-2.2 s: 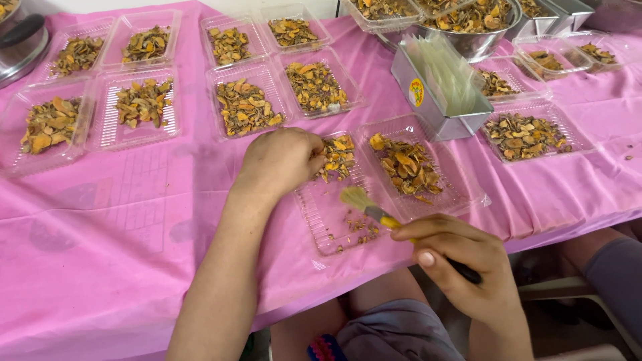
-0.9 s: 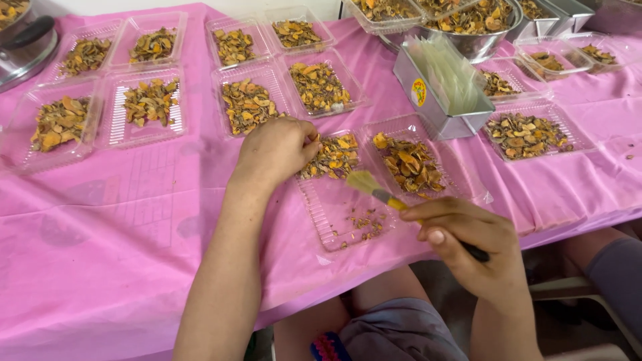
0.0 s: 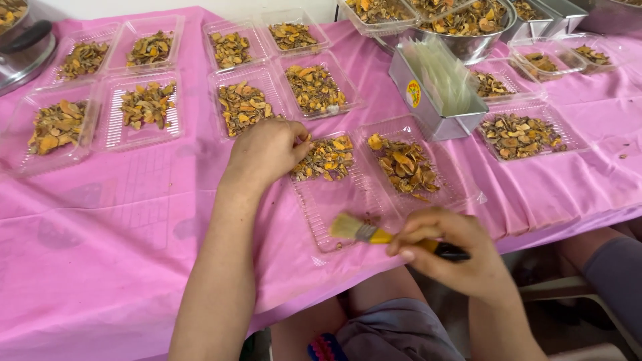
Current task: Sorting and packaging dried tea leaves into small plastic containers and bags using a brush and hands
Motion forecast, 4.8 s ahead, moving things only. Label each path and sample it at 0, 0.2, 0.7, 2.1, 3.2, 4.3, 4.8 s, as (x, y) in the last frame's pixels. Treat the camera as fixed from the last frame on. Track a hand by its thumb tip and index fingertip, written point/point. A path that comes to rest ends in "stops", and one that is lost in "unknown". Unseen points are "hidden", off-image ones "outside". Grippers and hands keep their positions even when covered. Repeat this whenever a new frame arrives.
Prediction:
yellow-handled brush: (386, 237) (413, 230) (430, 227) (419, 203) (485, 214) (489, 218) (482, 218)
left hand: (304, 145)/(301, 147) (303, 147)/(300, 153) (337, 161)/(344, 161) (351, 162)/(360, 158) (356, 221)/(356, 207) (370, 203)/(382, 199) (371, 197)/(384, 194)
right hand: (401, 256)/(401, 237) (448, 245)/(455, 221) (469, 237)/(459, 225) (486, 254)/(451, 244) (567, 251)/(529, 252) (571, 258)/(534, 257) (556, 252)/(523, 253)

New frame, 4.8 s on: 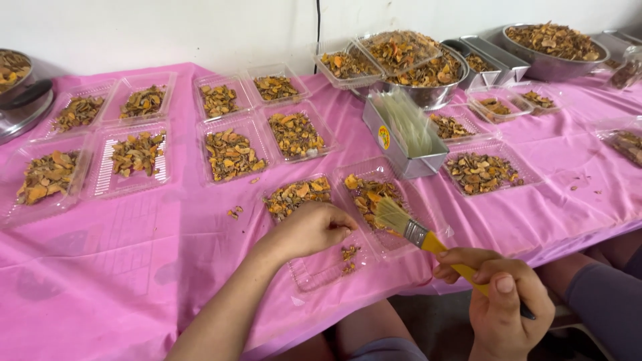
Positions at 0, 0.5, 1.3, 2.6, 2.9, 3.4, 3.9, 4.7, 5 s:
yellow-handled brush: (439, 249) (441, 248) (425, 234) (382, 237) (417, 237) (437, 241) (448, 242) (446, 246) (442, 245)
left hand: (347, 232)/(359, 229) (347, 230)/(355, 228) (346, 209)/(356, 200) (330, 203)/(341, 175) (302, 181)/(308, 169) (286, 178)/(292, 169) (348, 261)/(350, 245) (338, 240)/(338, 241) (344, 242)/(341, 243)
right hand: (501, 277)/(477, 280) (503, 279)/(478, 280) (479, 275)/(466, 270) (424, 276)/(403, 268) (477, 274)/(453, 264) (502, 275)/(478, 264) (520, 279)/(493, 269) (519, 282)/(491, 272) (512, 280)/(485, 271)

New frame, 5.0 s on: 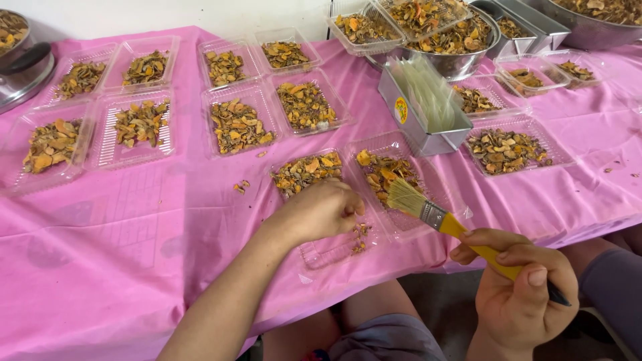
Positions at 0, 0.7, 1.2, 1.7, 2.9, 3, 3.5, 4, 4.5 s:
yellow-handled brush: (458, 230) (460, 228) (456, 216) (425, 222) (477, 223) (484, 224) (467, 216) (459, 212) (460, 214)
left hand: (352, 221)/(349, 222) (347, 199)/(356, 198) (354, 195)/(368, 183) (353, 183)/(360, 164) (337, 210)/(341, 195) (348, 244)/(348, 219) (342, 240)/(337, 235) (357, 243)/(361, 225) (346, 224)/(360, 225)
right hand: (536, 271)/(505, 260) (532, 271)/(505, 256) (514, 290)/(500, 263) (482, 292)/(463, 273) (547, 274)/(525, 255) (553, 272)/(532, 256) (520, 254)/(505, 243) (513, 246)/(495, 239) (514, 250)/(498, 243)

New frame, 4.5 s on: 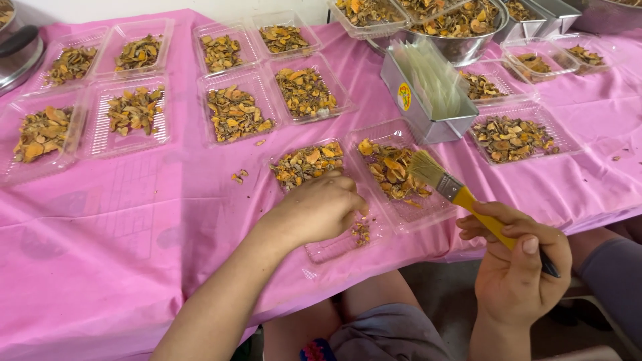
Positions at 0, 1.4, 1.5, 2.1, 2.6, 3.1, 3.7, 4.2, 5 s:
yellow-handled brush: (470, 203) (470, 202) (470, 202) (480, 204) (485, 205) (465, 214) (453, 209) (476, 207) (390, 201)
left hand: (349, 214)/(364, 215) (341, 231)/(348, 231) (345, 230)/(346, 233) (352, 222)/(371, 221) (349, 218)/(365, 219) (357, 248)/(360, 228) (358, 252)/(342, 219) (347, 245)/(335, 223) (287, 141)/(277, 130)
right hand: (529, 240)/(510, 233) (527, 238)/(508, 232) (529, 240)/(508, 233) (541, 243)/(520, 235) (549, 245)/(527, 235) (531, 249)/(506, 239) (514, 233)/(491, 230) (547, 234)/(519, 230) (399, 243)/(392, 239)

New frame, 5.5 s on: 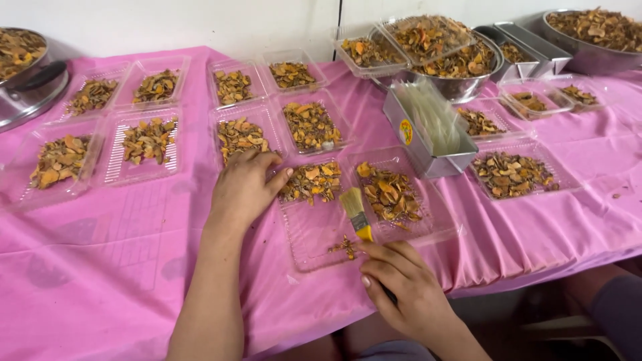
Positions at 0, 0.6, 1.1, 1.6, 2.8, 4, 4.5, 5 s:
yellow-handled brush: (366, 235) (392, 220) (394, 234) stops
small clear plastic bag: hidden hidden hidden (459, 110) (352, 191) (347, 181) (355, 175) (343, 175)
left hand: (289, 173)/(280, 166) (292, 176)/(282, 167) (295, 179)/(285, 175) (295, 177)/(288, 171) (388, 233)/(346, 158) (375, 226)/(334, 151) (371, 229)/(324, 136) (354, 206)/(327, 141)
right hand: (367, 276)/(363, 273) (391, 259)/(392, 243) (470, 176)/(473, 152) (462, 112)/(464, 108) (362, 173)/(353, 164) (360, 191)/(347, 181) (361, 176)/(378, 184) (369, 182)/(364, 161)

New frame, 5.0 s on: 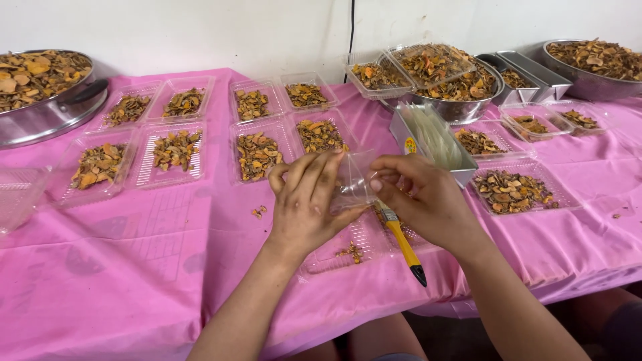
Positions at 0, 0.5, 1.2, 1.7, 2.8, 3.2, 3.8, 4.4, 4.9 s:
small clear plastic bag: (353, 183) (353, 184) (356, 184) (282, 164) (301, 178) (308, 173) (312, 167) (313, 176) (311, 180)
pinch of dried tea leaves: hidden hidden hidden (316, 190) (334, 170) (339, 153) (333, 154) (329, 160) (325, 162)
left hand: (363, 212)/(340, 152) (361, 201)/(344, 157) (357, 211)/(347, 155) (303, 181)/(266, 152) (316, 203)/(288, 163) (326, 192)/(295, 160) (323, 190)/(297, 155) (325, 196)/(304, 162) (325, 198)/(306, 168)
right hand: (376, 189)/(373, 169) (358, 209)/(352, 196) (339, 209)/(327, 201) (321, 204)/(309, 178) (332, 177)/(320, 167) (334, 156)/(333, 138) (330, 148)/(333, 134) (326, 159)/(326, 144) (327, 163)/(324, 149)

